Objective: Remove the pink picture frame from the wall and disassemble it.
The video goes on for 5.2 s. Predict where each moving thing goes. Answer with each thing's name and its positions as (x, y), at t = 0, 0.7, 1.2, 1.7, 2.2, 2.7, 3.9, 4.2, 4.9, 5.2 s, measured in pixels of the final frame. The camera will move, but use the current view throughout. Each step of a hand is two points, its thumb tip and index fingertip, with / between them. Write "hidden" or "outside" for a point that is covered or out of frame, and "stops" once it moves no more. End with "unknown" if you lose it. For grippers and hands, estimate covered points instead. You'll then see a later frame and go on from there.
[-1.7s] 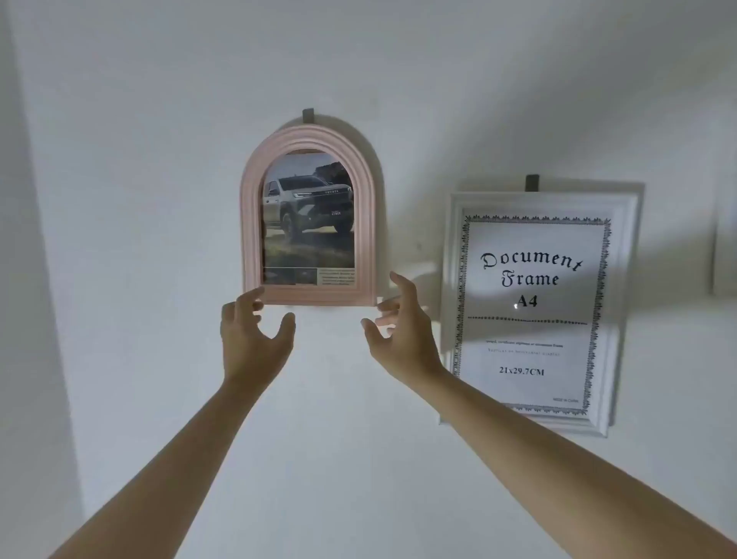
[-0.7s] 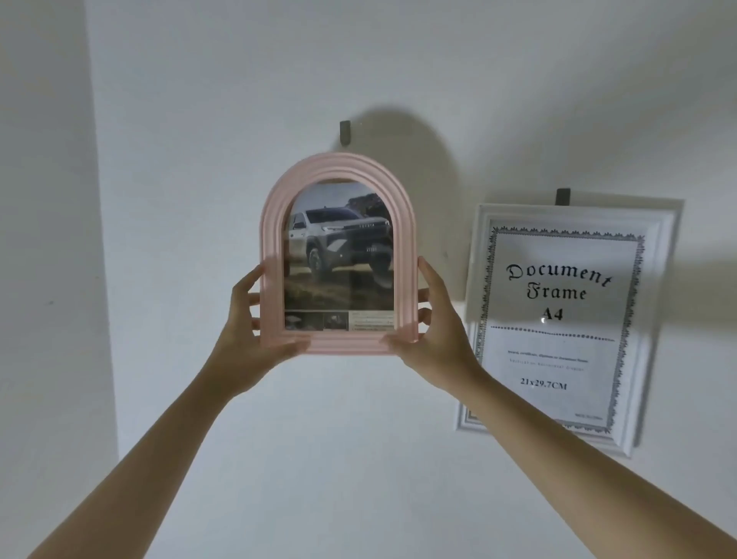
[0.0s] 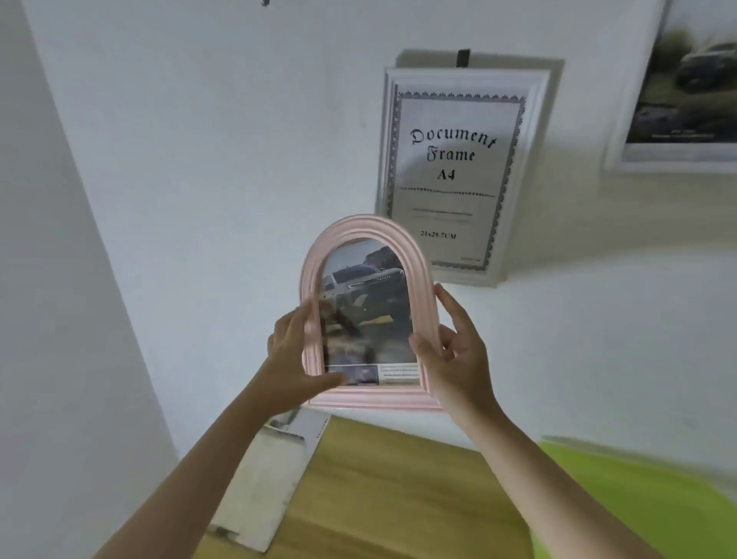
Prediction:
pink arched picture frame: (368, 313) outside outside outside outside (340, 549) (337, 537) stops
brown arched backing board: hidden hidden outside outside outside (340, 549) (335, 534) (337, 537) (332, 529) (334, 528)
arched white truck photo with dashboard pictures on the back: (367, 313) outside hidden hidden hidden hidden hidden hidden hidden hidden
left hand: (353, 376)/(316, 296) (513, 497)/(492, 449) (407, 511)/(423, 486) (322, 511)/(326, 496) outside/(312, 533) outside/(300, 520) outside/(291, 507) outside/(290, 507) outside/(297, 506) outside/(297, 511)
right hand: (414, 335)/(432, 284) outside/(520, 557) outside outside outside outside/(403, 552) (342, 495)/(361, 463) (342, 497)/(361, 465) (343, 493)/(364, 459) (342, 488)/(370, 452)

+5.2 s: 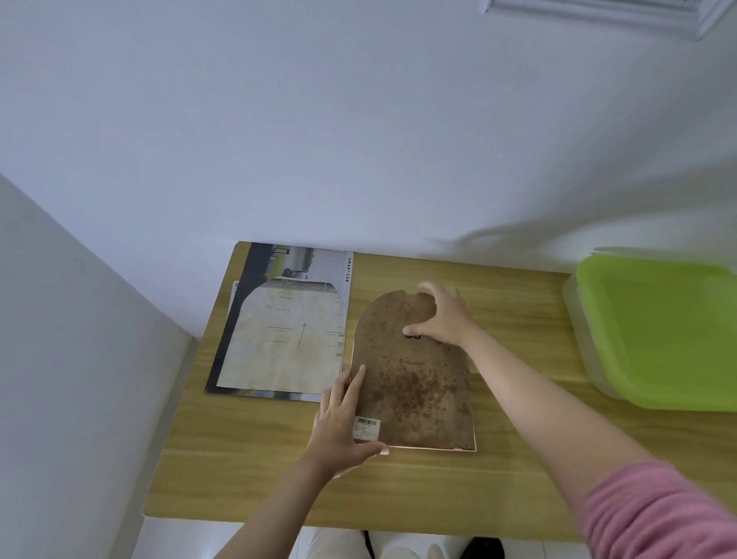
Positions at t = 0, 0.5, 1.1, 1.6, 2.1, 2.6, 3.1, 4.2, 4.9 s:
brown arched backing board: (412, 372) (412, 374) (445, 346) (532, 363) stops
arched white truck photo with dashboard pictures on the back: hidden hidden (365, 357) (365, 357) (365, 357) (365, 357) (399, 368) (436, 373) (648, 479)
left hand: (395, 450)/(363, 363) (397, 452)/(360, 363) (427, 418)/(384, 331) (531, 425)/(480, 365) (517, 415)/(488, 377) (401, 417)/(371, 385) (374, 421)/(348, 376) (387, 411)/(380, 374) (621, 513)/(610, 468)
right hand: (402, 331)/(417, 288) (438, 419)/(469, 378) (462, 396)/(494, 354) (555, 409)/(569, 373) (549, 419)/(554, 384) (470, 385)/(469, 356) (424, 363)/(446, 329) (488, 370)/(493, 327) (698, 480)/(700, 442)

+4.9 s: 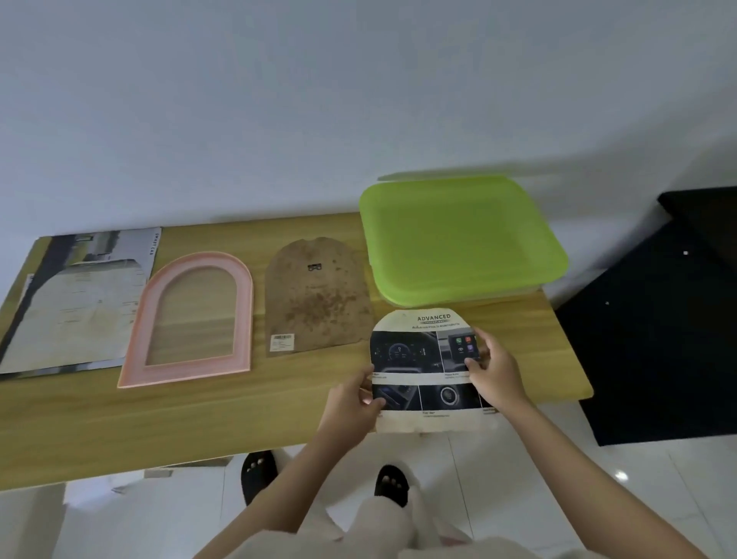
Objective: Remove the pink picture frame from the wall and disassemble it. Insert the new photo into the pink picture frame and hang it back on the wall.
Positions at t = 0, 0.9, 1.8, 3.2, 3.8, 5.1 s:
arched white truck photo with dashboard pictures on the back: (428, 370) (442, 363) (439, 351) stops
arched dark truck photo with stained white back: (76, 316) (76, 316) (76, 316) (52, 298) (174, 316) (201, 324)
left hand: (380, 399)/(376, 365) (385, 390)/(372, 363) (23, 356)/(13, 341) outside (110, 349)/(105, 329) (141, 359)/(135, 341)
right hand: (467, 361)/(471, 328) (451, 357)/(450, 340) (120, 305)/(125, 284) (79, 261)/(86, 229) (192, 280)/(211, 250) (224, 290)/(235, 266)

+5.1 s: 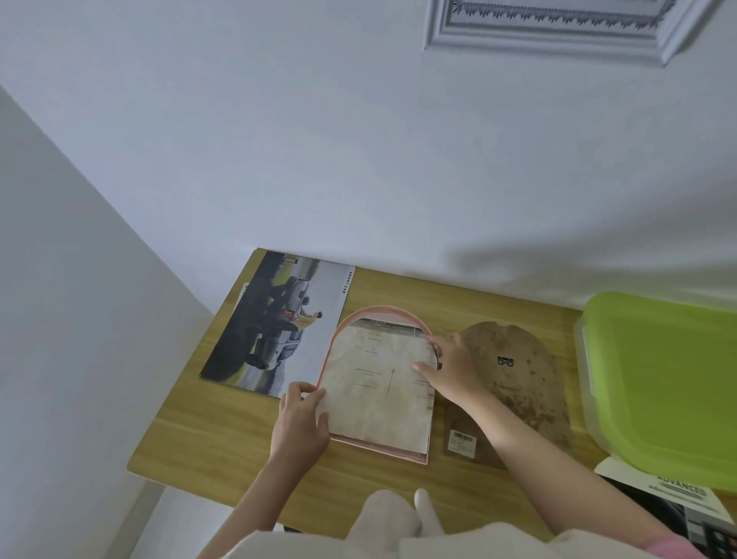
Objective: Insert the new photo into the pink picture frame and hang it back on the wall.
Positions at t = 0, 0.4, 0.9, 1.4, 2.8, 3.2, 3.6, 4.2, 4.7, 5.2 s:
pink arched picture frame: (379, 385) (379, 385) (379, 385) (379, 385) (379, 385) (379, 385) (379, 385) (375, 379) (374, 376) (389, 343)
brown arched backing board: (512, 392) (512, 392) (512, 392) (507, 399) (373, 380) (373, 378) (374, 378) (375, 379) (374, 376) (395, 344)
left hand: (326, 409)/(322, 385) (401, 413)/(400, 390) (483, 434)/(460, 403) (473, 424)/(452, 385) (325, 406)/(323, 375) (325, 410)/(322, 376) (324, 405)/(324, 373) (329, 420)/(324, 369) (319, 411)/(325, 369) (351, 384)/(360, 340)
right hand: (413, 362)/(425, 335) (471, 407)/(479, 381) (532, 443)/(552, 418) (523, 429)/(554, 413) (400, 410)/(427, 385) (397, 416)/(422, 387) (394, 418)/(420, 387) (391, 426)/(421, 380) (392, 422)/(424, 374) (372, 345)/(405, 299)

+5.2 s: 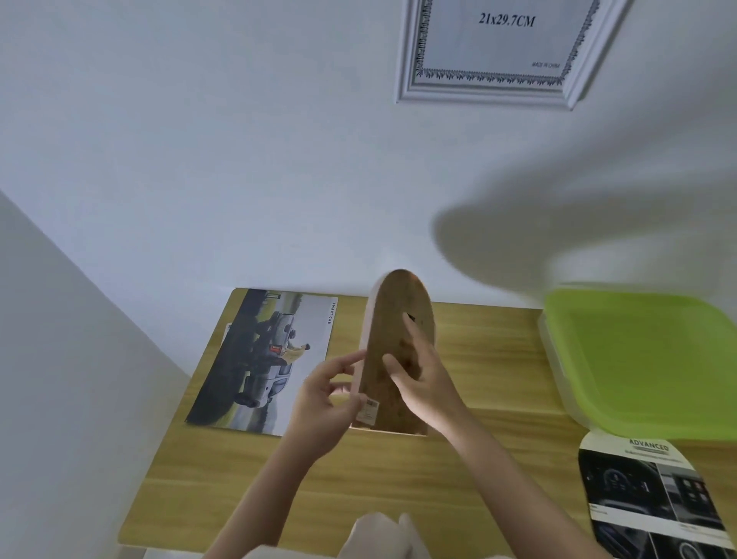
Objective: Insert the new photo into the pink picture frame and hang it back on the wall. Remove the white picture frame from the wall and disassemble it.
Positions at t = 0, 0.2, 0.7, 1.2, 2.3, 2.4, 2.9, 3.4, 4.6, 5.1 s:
pink arched picture frame: (391, 353) (391, 342) (392, 321) (369, 260) outside outside outside outside outside outside
arched dark truck photo with stained white back: hidden hidden (391, 315) (368, 254) outside outside outside outside outside outside
white rectangular document frame: (501, 46) (501, 46) (501, 46) (501, 46) (501, 46) (501, 46) (501, 46) (501, 46) (501, 46) outside
left hand: (363, 396)/(366, 353) (388, 390)/(389, 356) (357, 360)/(347, 336) (306, 322)/(296, 284) outside outside outside outside outside (422, 8)/outside
right hand: (378, 356)/(400, 311) (380, 330)/(405, 281) (433, 327)/(454, 283) (428, 262)/(447, 217) outside outside outside outside outside (595, 12)/outside

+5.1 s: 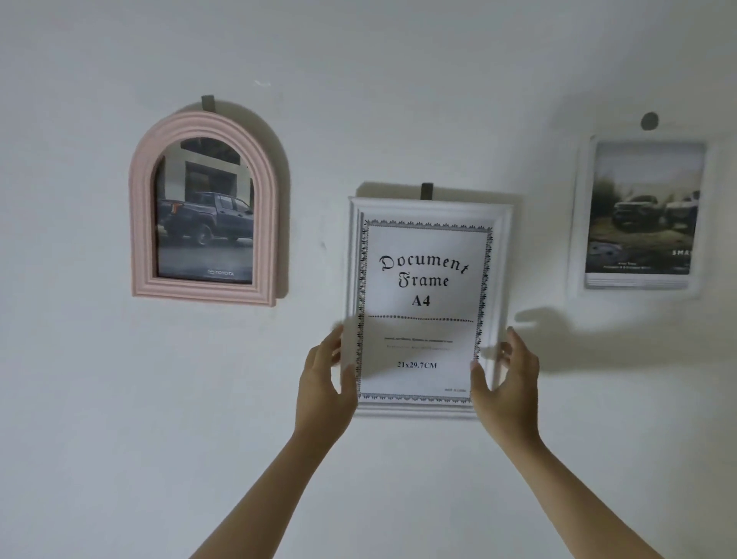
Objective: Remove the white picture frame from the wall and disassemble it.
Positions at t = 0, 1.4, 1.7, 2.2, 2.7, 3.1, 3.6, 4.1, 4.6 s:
white rectangular document frame: (423, 308) outside outside outside outside outside outside stops
left hand: (350, 365)/(342, 322) outside outside outside outside outside outside outside outside
right hand: (473, 363)/(506, 328) outside outside outside outside outside outside outside outside

